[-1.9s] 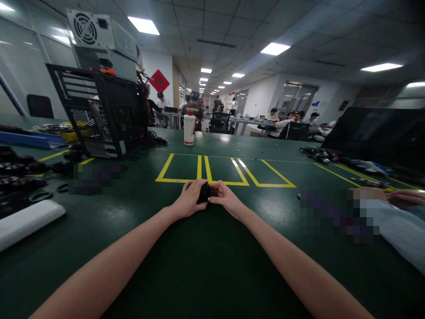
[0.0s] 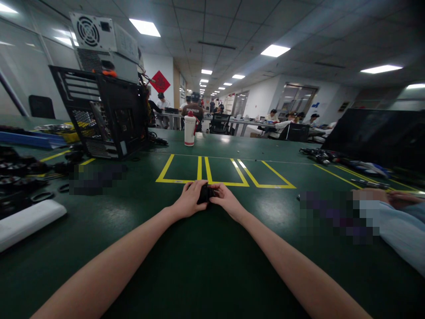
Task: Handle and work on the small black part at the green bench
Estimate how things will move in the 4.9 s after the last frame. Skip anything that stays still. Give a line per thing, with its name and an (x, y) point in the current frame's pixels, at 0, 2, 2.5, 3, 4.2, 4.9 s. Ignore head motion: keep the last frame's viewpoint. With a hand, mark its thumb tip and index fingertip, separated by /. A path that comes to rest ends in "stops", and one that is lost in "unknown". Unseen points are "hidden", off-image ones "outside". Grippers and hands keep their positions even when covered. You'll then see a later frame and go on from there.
black computer mouse: (204, 194) hidden hidden (121, 233) (205, 181) (206, 187)
right hand: (211, 200)/(211, 188) (129, 279)/(140, 230) (225, 191)/(226, 189) (221, 194)/(220, 191) (210, 183)/(210, 179) (210, 188)/(209, 180)

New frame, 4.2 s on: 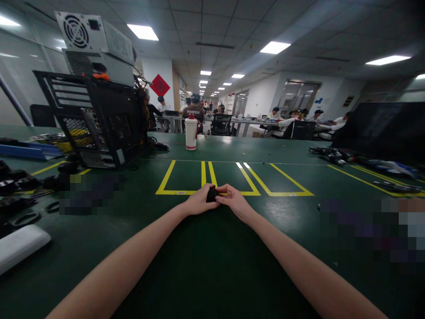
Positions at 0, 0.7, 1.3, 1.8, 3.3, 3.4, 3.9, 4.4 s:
black computer mouse: (211, 195) (213, 203) stops
left hand: (219, 205)/(217, 187) (219, 213)/(219, 187) stops
right hand: (217, 198)/(217, 192) (218, 204)/(216, 194) (218, 203)/(216, 194) (219, 204)/(217, 195) (219, 204)/(217, 198) (219, 202)/(217, 197) (220, 204)/(218, 198) (220, 206)/(218, 198)

